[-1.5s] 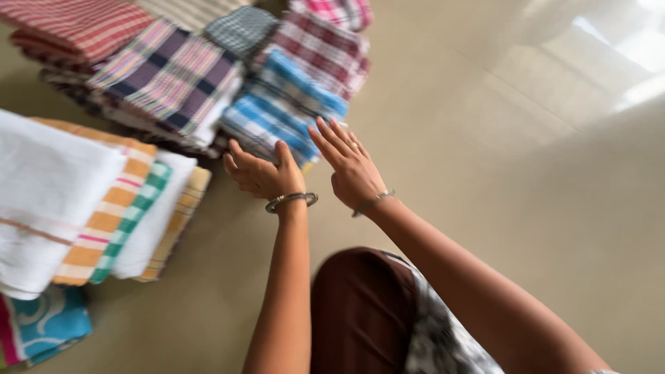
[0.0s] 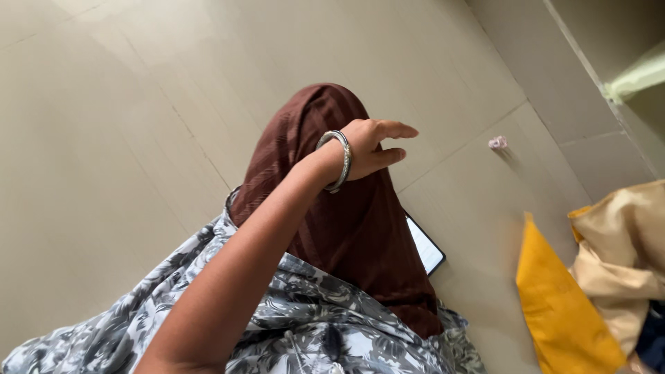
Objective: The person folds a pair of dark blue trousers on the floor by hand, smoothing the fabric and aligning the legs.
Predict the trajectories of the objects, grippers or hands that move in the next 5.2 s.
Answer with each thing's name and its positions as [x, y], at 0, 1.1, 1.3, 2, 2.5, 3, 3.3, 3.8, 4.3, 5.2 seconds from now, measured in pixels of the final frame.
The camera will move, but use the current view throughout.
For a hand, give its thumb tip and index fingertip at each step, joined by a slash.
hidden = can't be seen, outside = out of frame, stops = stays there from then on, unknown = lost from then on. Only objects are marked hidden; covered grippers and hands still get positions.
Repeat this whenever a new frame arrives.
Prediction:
dark blue trousers: [654, 345] [567, 183] [491, 102] outside [57, 237] [75, 227] [43, 272] [26, 215] [45, 193] [67, 195]
yellow and beige garment: [597, 280] [500, 84] outside [209, 63] stops
left hand: [401, 156]/[411, 132] [382, 126]/[396, 111] [373, 118]/[389, 101] outside [45, 281]/[63, 284] [9, 312]/[52, 321] outside [13, 287]/outside [105, 272]/[48, 244] [12, 324]/outside
right hand: [504, 232]/[508, 228] [490, 165]/[498, 162] [414, 84]/[429, 85] outside [134, 139]/[129, 133] [129, 263]/[50, 307] [127, 195]/[117, 191] [102, 190]/[97, 182] [119, 227]/[103, 213] [122, 166]/[128, 157]

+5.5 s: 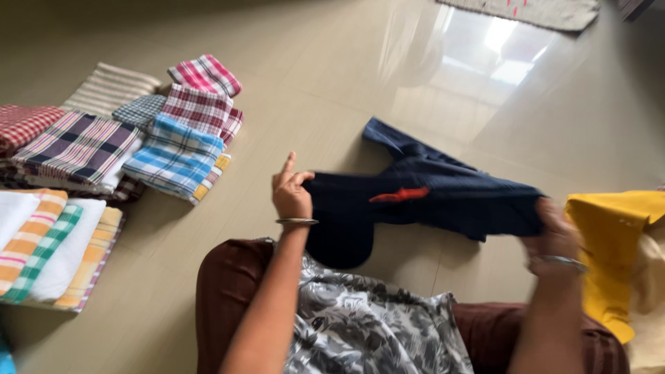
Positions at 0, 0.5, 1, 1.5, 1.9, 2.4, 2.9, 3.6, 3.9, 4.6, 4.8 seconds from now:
dark blue trousers: [416, 197] [452, 161] outside [408, 159] stops
left hand: [298, 183]/[308, 171] [238, 43]/[242, 4] outside [314, 227]/[318, 213] [319, 230]/[320, 215] [322, 208]/[319, 191] [305, 205]/[303, 199] [301, 187]/[308, 190] [312, 184]/[312, 197] [327, 219]/[328, 180] [316, 202]/[326, 182]
right hand: [543, 200]/[531, 192] outside [502, 94]/[491, 86] [485, 254]/[487, 244] [462, 253]/[463, 240] [456, 255]/[457, 242] [478, 263]/[483, 251] [479, 234]/[485, 232] [518, 212]/[511, 214] [516, 212]/[519, 208] [520, 214]/[524, 210]

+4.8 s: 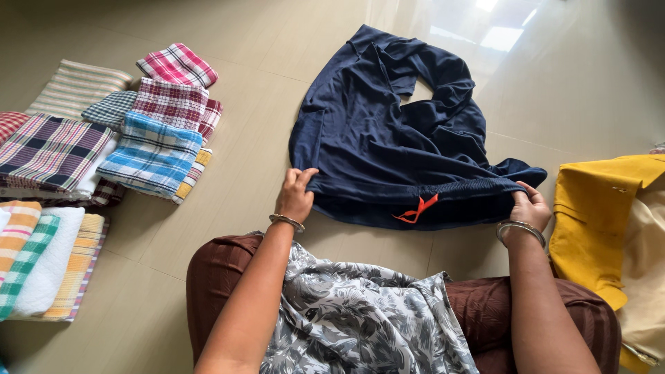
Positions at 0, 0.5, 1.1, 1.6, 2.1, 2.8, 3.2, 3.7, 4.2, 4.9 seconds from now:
dark blue trousers: [395, 143] [391, 143] [412, 144] [427, 156] [434, 179] [431, 181] [430, 180] [430, 181] [428, 194] [430, 196]
left hand: [306, 193]/[314, 171] [295, 182]/[301, 167] [375, 196]/[374, 180] [413, 237]/[423, 226] [415, 228]/[420, 234] [406, 224]/[404, 219] [393, 204]/[399, 193] [409, 222]/[419, 219] [413, 239]/[423, 244] [400, 204]/[398, 203]
right hand: [514, 185]/[518, 180] [507, 203]/[513, 190] [389, 219]/[386, 204] [416, 217]/[412, 208] [417, 216]/[414, 195] [404, 225]/[403, 198] [407, 225]/[400, 207] [402, 244]/[401, 225] [405, 266]/[404, 250] [401, 265]/[401, 252]

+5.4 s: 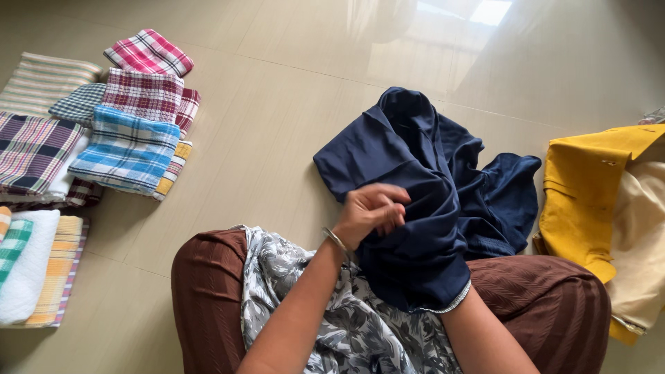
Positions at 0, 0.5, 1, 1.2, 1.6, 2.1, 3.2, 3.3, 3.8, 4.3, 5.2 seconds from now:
dark blue trousers: [426, 197] [429, 197] [455, 208] [475, 208] [463, 210] [455, 212] [456, 212] [456, 211] [456, 212] [454, 215] [416, 204]
left hand: [407, 227]/[415, 213] [401, 210]/[402, 207] [424, 249]/[428, 246] [427, 277]/[435, 272] [425, 226]/[413, 213] [428, 232]/[417, 234] [417, 227]/[423, 221] [418, 236]/[424, 233] [429, 238]/[431, 237] [464, 319]/[466, 285] [300, 162]/[276, 152]
right hand: [394, 251]/[393, 237] [395, 250]/[394, 235] [450, 225]/[449, 210] [476, 216]/[474, 201] [442, 231]/[439, 214] [432, 228]/[431, 210] [429, 227]/[429, 206] [428, 228]/[428, 207] [432, 221]/[432, 199] [446, 197]/[448, 175] [453, 187]/[428, 184]

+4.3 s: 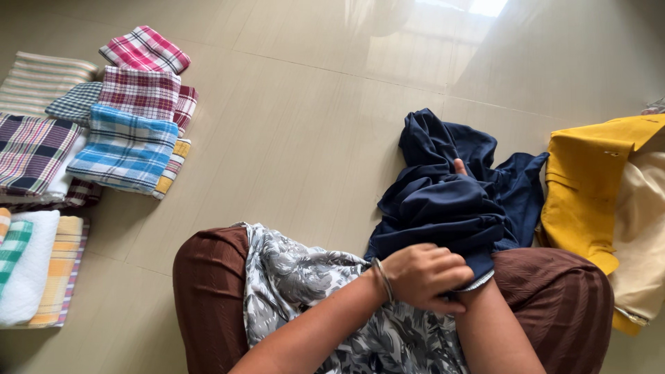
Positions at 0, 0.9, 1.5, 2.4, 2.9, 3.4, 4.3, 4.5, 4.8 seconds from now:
dark blue trousers: [452, 203] [414, 193] [400, 191] [381, 178] [379, 190] [358, 172] [347, 175] [354, 180] [347, 184]
left hand: [463, 306]/[465, 272] [295, 155]/[270, 146] [307, 168]/[320, 158] [371, 225]/[381, 207] [376, 195]/[365, 193] [362, 226]/[370, 206] [372, 191]/[381, 194] [381, 202]/[387, 195] [371, 200]/[379, 189]
right hand: [443, 185]/[445, 162] [451, 174]/[425, 172] [441, 195]/[425, 194] [383, 216]/[377, 207] [506, 178]/[510, 172] [416, 192]/[416, 183] [396, 219]/[383, 201] [386, 236]/[372, 222] [361, 257]/[337, 245]

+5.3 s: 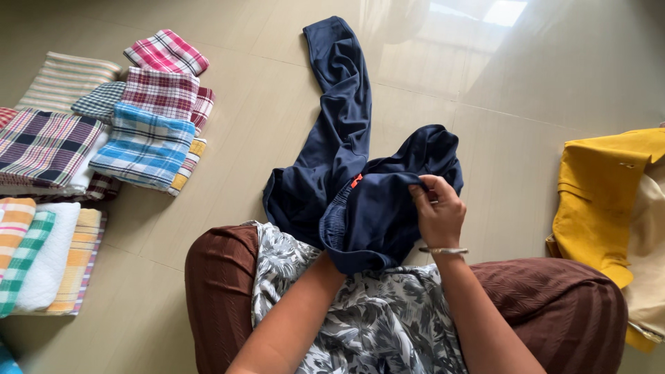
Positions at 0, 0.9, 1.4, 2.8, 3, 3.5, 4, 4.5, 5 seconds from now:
dark blue trousers: [359, 192] [349, 206] [344, 202] [340, 203] [332, 206] [333, 211] [332, 206] [327, 207] [333, 196]
left hand: [393, 206]/[398, 193] [378, 219]/[384, 202] [383, 220]/[388, 201] [369, 212]/[368, 189] [355, 222]/[355, 199] [354, 239]/[354, 214] [351, 240]/[350, 214] [355, 240]/[352, 212] [365, 210]/[355, 187]
right hand: [408, 186]/[413, 182] [413, 198]/[416, 180] [383, 233]/[367, 218] [320, 277]/[333, 269] [311, 312]/[327, 302] [305, 366]/[320, 351] [343, 239]/[347, 227] [354, 226]/[358, 218] [317, 304]/[302, 262]

